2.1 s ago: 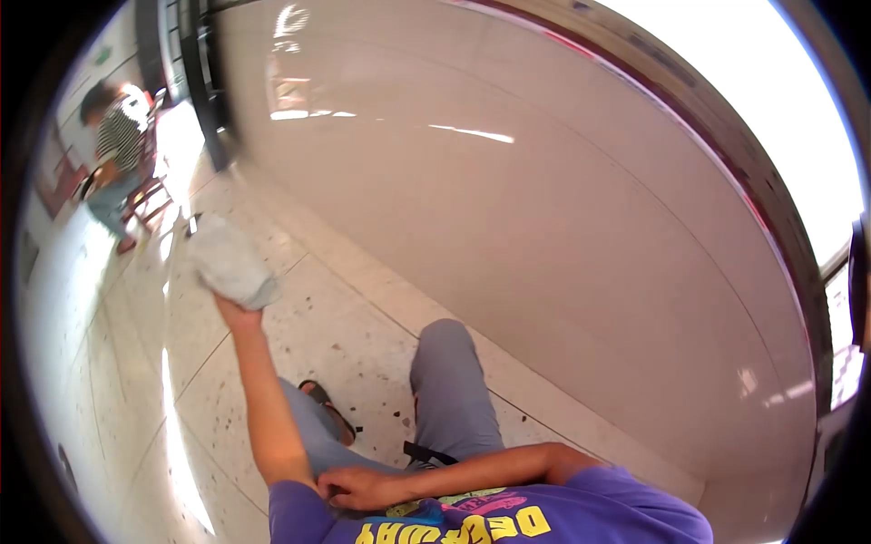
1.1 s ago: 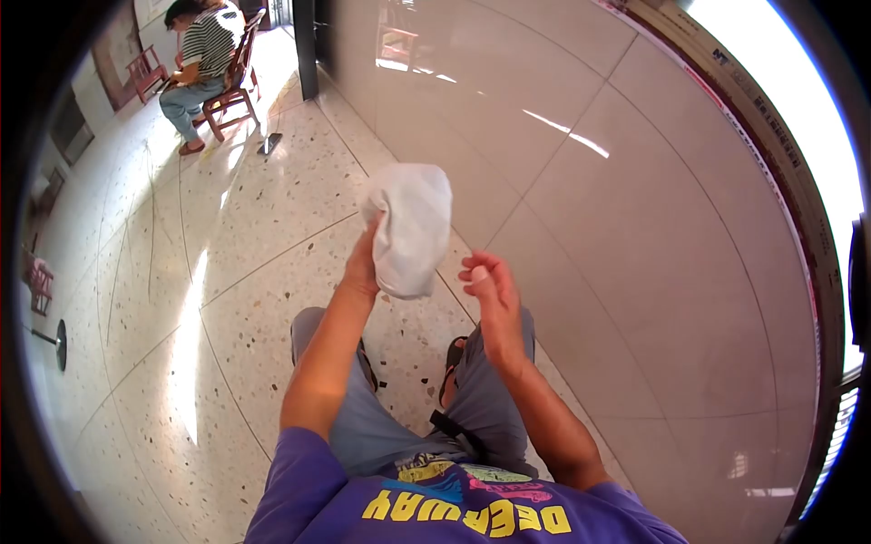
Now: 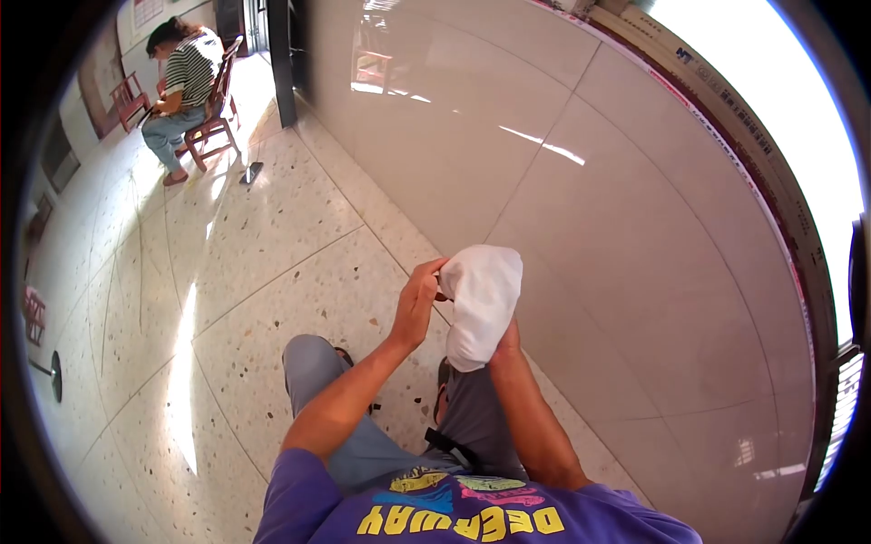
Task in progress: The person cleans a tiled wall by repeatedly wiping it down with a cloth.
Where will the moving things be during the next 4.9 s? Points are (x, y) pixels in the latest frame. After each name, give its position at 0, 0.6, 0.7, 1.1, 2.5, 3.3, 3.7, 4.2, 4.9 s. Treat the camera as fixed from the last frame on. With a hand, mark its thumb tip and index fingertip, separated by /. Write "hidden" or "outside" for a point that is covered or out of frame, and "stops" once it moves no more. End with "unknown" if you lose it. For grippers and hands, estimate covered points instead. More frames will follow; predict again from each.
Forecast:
white cloth with black trim: (480, 302) (444, 285) (442, 285) (440, 279) (467, 114) (441, 210) (511, 312) (575, 375) (488, 284)
left hand: (436, 278)/(446, 262) (435, 280)/(438, 262) (434, 278)/(439, 262) (410, 269)/(442, 257) (404, 234)/(420, 236) (384, 235)/(400, 237) (392, 240)/(409, 241) (401, 261)/(418, 259) (405, 265)/(414, 265)
right hand: (502, 284)/(479, 272) (457, 282)/(474, 259) (451, 285)/(474, 252) (437, 297)/(459, 260) (466, 117)/(460, 112) (440, 219)/(439, 216) (507, 323)/(506, 319) (577, 381)/(576, 367) (491, 257)/(477, 258)

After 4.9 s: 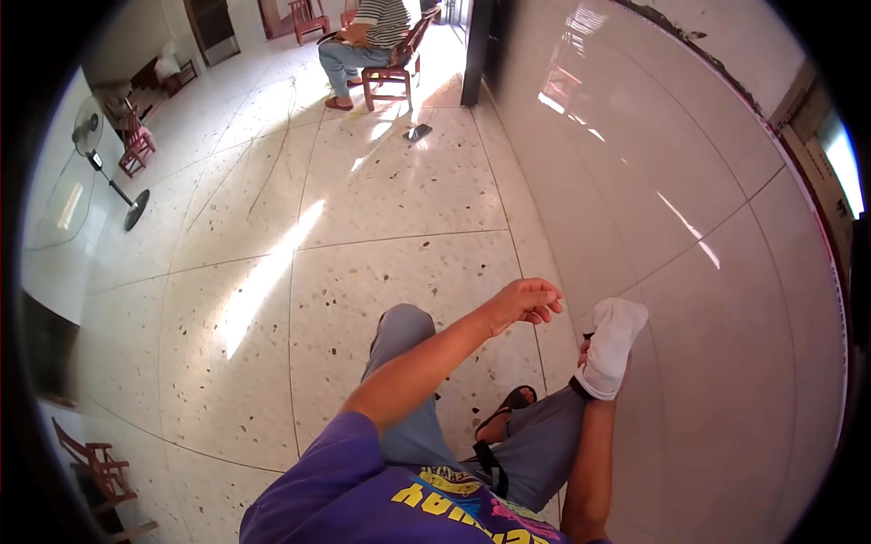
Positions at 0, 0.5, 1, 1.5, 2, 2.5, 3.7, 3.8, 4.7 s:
white cloth with black trim: (610, 345) (608, 344) (598, 340) (576, 334) (557, 332) (623, 365) (620, 341) (621, 341) (608, 333)
left hand: (552, 293)/(558, 297) (500, 292)/(493, 283) (501, 362)/(500, 348) (556, 347)/(559, 356) (539, 344)/(537, 329) (547, 346)/(541, 345) (515, 388)/(518, 377) (506, 393)/(510, 381) (524, 402)/(528, 390)
right hand: (625, 323)/(612, 317) (625, 340)/(615, 314) (622, 341)/(601, 317) (594, 332)/(578, 317) (577, 331)/(561, 318) (635, 338)/(616, 332) (642, 337)/(633, 319) (642, 336)/(633, 318) (631, 326)/(617, 314)

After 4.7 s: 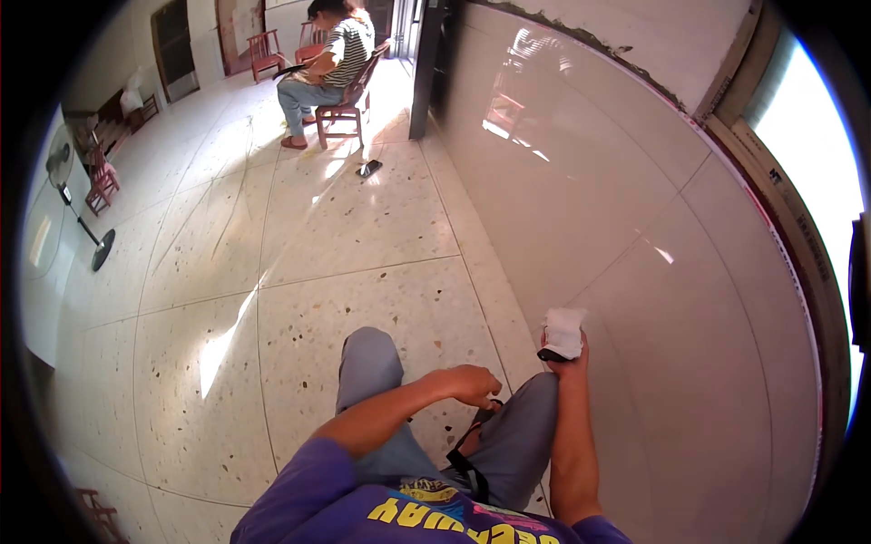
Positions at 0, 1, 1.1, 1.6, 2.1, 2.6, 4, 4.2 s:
white cloth with black trim: (562, 335) (619, 294) (665, 250) (639, 189) (603, 161) (600, 89) (541, 280) (553, 322)
left hand: (490, 405)/(492, 394) (512, 339)/(523, 330) (499, 332)/(506, 324) (475, 324)/(473, 317) (475, 314)/(472, 307) (474, 314)/(470, 306) (469, 318)/(465, 312) (472, 322)/(468, 315)
right hand: (582, 324)/(568, 316) (634, 291)/(628, 275) (670, 252)/(679, 236) (653, 196)/(643, 176) (610, 169)/(601, 158) (607, 87)/(594, 74) (539, 282)/(537, 279) (550, 326)/(547, 320)

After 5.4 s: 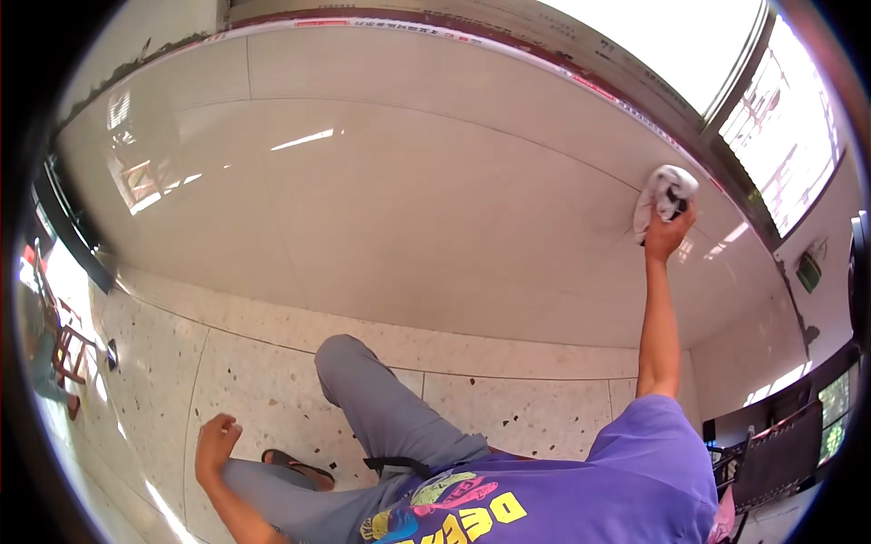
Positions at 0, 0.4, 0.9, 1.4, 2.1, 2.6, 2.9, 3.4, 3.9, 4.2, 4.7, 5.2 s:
white cloth with black trim: (664, 200) (664, 187) (652, 195) (557, 295) (549, 286) (443, 270) (510, 269) (614, 243) (577, 128) (426, 158) (445, 130) (421, 98)
left hand: (236, 429)/(232, 425) (235, 441)/(236, 452) (231, 437)/(235, 453) (228, 435)/(233, 451) (224, 443)/(230, 458) (222, 444)/(228, 457) (220, 446)/(228, 459) (236, 444)/(236, 455) (304, 409)/(298, 410) (298, 416)/(289, 411) (293, 419)/(283, 415) (289, 422)/(281, 418)
right hand: (658, 197)/(685, 195) (660, 179)/(682, 188) (643, 193)/(675, 193) (565, 288)/(566, 293) (559, 280)/(551, 277) (448, 270)/(438, 268) (517, 268)/(505, 262) (625, 237)/(624, 238) (565, 134)/(603, 117) (459, 157)/(438, 138) (474, 136)/(457, 112) (446, 105)/(434, 78)

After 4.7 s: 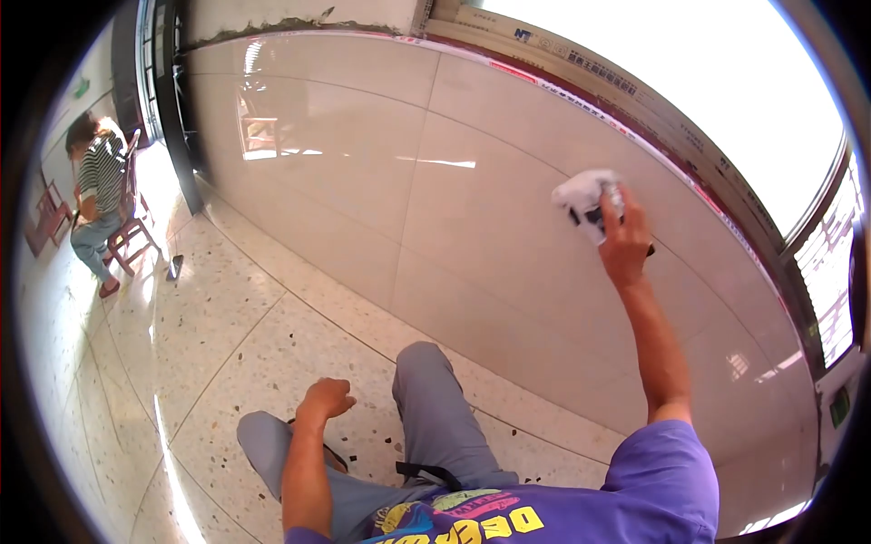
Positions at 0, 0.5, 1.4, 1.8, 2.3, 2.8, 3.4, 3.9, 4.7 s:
white cloth with black trim: (592, 203) (584, 171) (395, 323) (396, 320) (385, 320) (384, 319) (403, 313) (404, 314) (524, 291)
right hand: (612, 215)/(607, 192) (601, 184)/(600, 159) (404, 307)/(379, 311) (405, 301)/(378, 310) (372, 291)/(359, 290) (367, 287)/(364, 286) (409, 292)/(385, 294) (415, 292)/(385, 298) (544, 280)/(523, 275)

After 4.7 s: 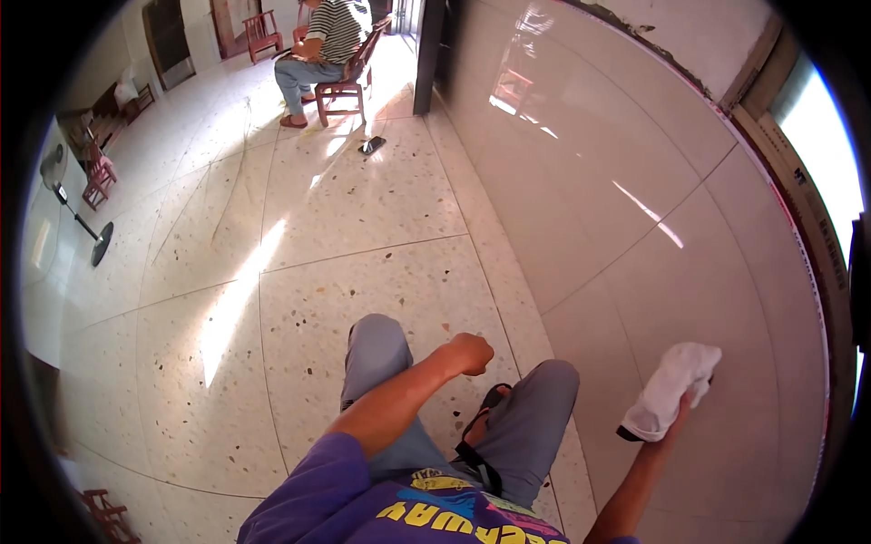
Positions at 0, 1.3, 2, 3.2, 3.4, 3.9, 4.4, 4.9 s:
white cloth with black trim: (670, 389) (801, 418) (754, 342) outside outside outside outside (772, 525)
left hand: (476, 368)/(473, 363) (491, 381)/(486, 369) (541, 425)/(521, 398) (541, 404)/(528, 409) (536, 403)/(523, 403) (465, 316)/(443, 317) (453, 319)/(434, 326) (500, 346)/(485, 343)
right hand: (691, 393)/(678, 375) (795, 427)/(822, 419) (761, 358)/(775, 332) unknown

